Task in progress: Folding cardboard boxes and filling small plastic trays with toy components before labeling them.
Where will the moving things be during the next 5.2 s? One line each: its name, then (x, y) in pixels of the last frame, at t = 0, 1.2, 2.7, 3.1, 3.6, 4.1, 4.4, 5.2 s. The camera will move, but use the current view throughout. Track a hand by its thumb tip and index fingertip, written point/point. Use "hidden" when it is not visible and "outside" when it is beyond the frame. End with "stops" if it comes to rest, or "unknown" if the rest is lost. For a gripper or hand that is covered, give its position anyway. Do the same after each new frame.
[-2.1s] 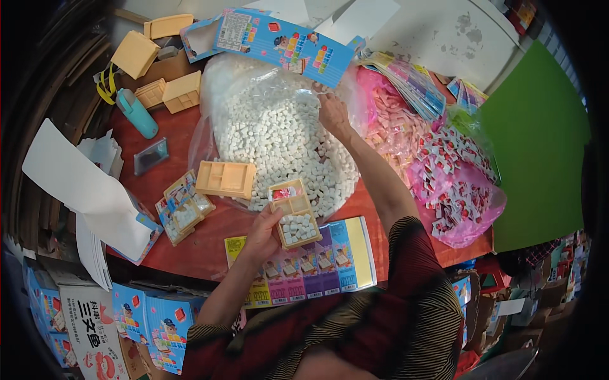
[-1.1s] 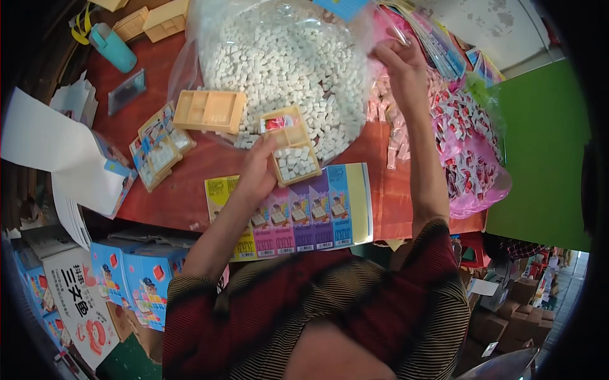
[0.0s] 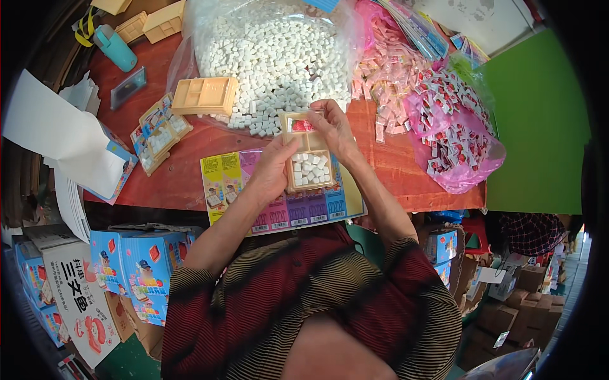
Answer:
beige tray with white pieces and red sachet: (306, 151) (290, 168) (284, 174) (283, 174) (283, 175) (286, 171) (301, 152) (310, 159)
blue sticker label: (335, 195) (335, 195) (335, 195) (329, 198) (330, 203) (411, 155) (314, 171) (300, 157)
sheet of colorful labels: (281, 191) (284, 191) (281, 204) stops
left hand: (299, 140)/(309, 133) (292, 166)/(291, 150) (284, 172)/(282, 158) (283, 172)/(282, 158) (281, 173)/(280, 159) (288, 169)/(284, 153) (299, 154)/(309, 141) (298, 158)/(304, 150)
right hand: (309, 116)/(312, 109) (340, 150)/(340, 133) (331, 170)/(324, 154) (329, 173)/(324, 160) (342, 191)/(339, 188) (462, 158)/(460, 149) (373, 129)/(369, 118) (335, 137)/(345, 129)

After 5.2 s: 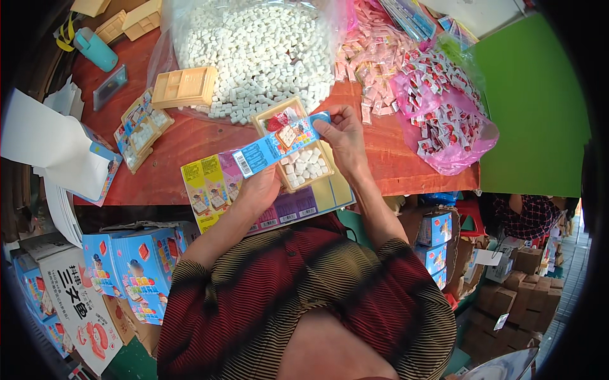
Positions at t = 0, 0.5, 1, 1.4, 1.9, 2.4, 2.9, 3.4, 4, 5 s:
beige tray with white pieces and red sachet: (293, 145) (284, 143) (291, 150) (304, 140) (307, 175) (301, 176) (257, 150) (120, 126) (127, 132) (127, 132)
blue sticker label: (283, 143) (273, 148) (278, 142) (291, 131) (293, 157) (281, 158) (259, 156) (119, 127) (124, 122) (124, 122)
beige compartment tray: (184, 85) (184, 85) (184, 85) (184, 85) (184, 85) (184, 85) (184, 85) (183, 87) (190, 86) (226, 75)
left hand: (281, 144)/(287, 137) (271, 147)/(277, 135) (283, 141)/(290, 131) (266, 141)/(251, 128) (278, 169)/(285, 155) (271, 173)/(278, 161) (252, 160)/(248, 143) (123, 124)/(110, 127) (190, 113)/(174, 104) (233, 77)/(230, 75)
right hand: (319, 121)/(329, 112) (310, 136)/(310, 126) (306, 144)/(294, 141) (317, 139)/(306, 134) (307, 173)/(302, 157) (304, 183)/(300, 165) (278, 159)/(279, 124) (197, 108)/(196, 97) (198, 104)/(200, 92) (267, 55)/(268, 48)

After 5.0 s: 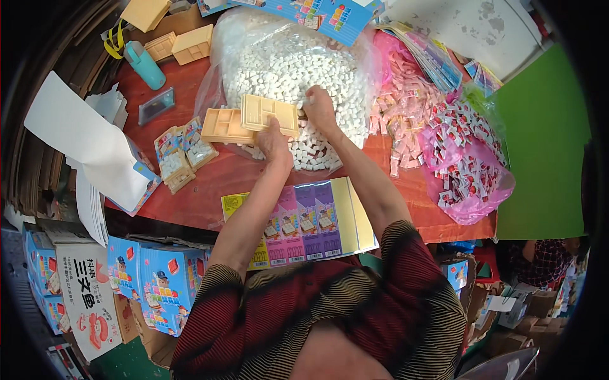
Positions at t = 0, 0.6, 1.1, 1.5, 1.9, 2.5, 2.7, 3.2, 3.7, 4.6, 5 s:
beige compartment tray: (269, 115) (286, 108) (284, 106) (289, 117) (283, 116) (282, 125) (280, 126) (282, 129) (281, 131) (285, 135) (285, 138)
handful of small white pieces: hidden hidden hidden (301, 127) (299, 121) (297, 130) (295, 131) (297, 135) (297, 137) (300, 141) (301, 143)
red and white sachet: hidden hidden hidden hidden hidden hidden hidden (379, 160) (362, 165) (362, 165) (357, 165)
left hand: (276, 119)/(273, 116) (289, 109)/(296, 108) (289, 109)/(294, 106) (288, 117)/(294, 112) (278, 117)/(287, 113) (277, 126)/(284, 120) (275, 127)/(282, 120) (276, 131)/(282, 125) (277, 133)/(282, 126) (279, 136)/(284, 130) (280, 137)/(285, 131)
right hand: (308, 101)/(309, 94) (299, 96)/(299, 88) (311, 99)/(310, 94) (298, 104)/(296, 104) (324, 104)/(323, 101) (422, 160)/(421, 156) (422, 159)/(420, 154) (385, 165)/(392, 162) (392, 165)/(392, 160) (383, 145)/(386, 144) (364, 169)/(367, 165)

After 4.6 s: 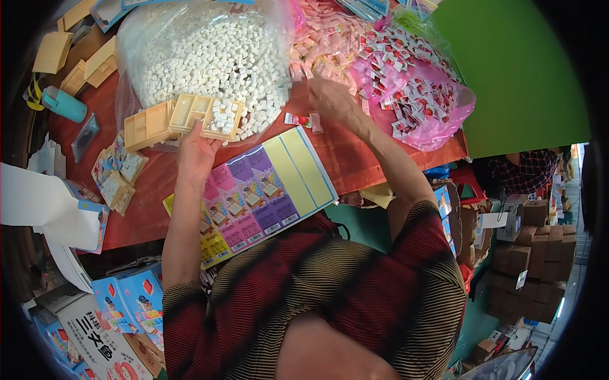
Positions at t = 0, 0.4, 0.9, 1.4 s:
red and white sachet: (298, 120) (292, 121) (303, 100) hidden
right hand: (313, 92)/(317, 91) (301, 122)/(302, 118) (311, 104)/(313, 104) (319, 114)/(327, 117)

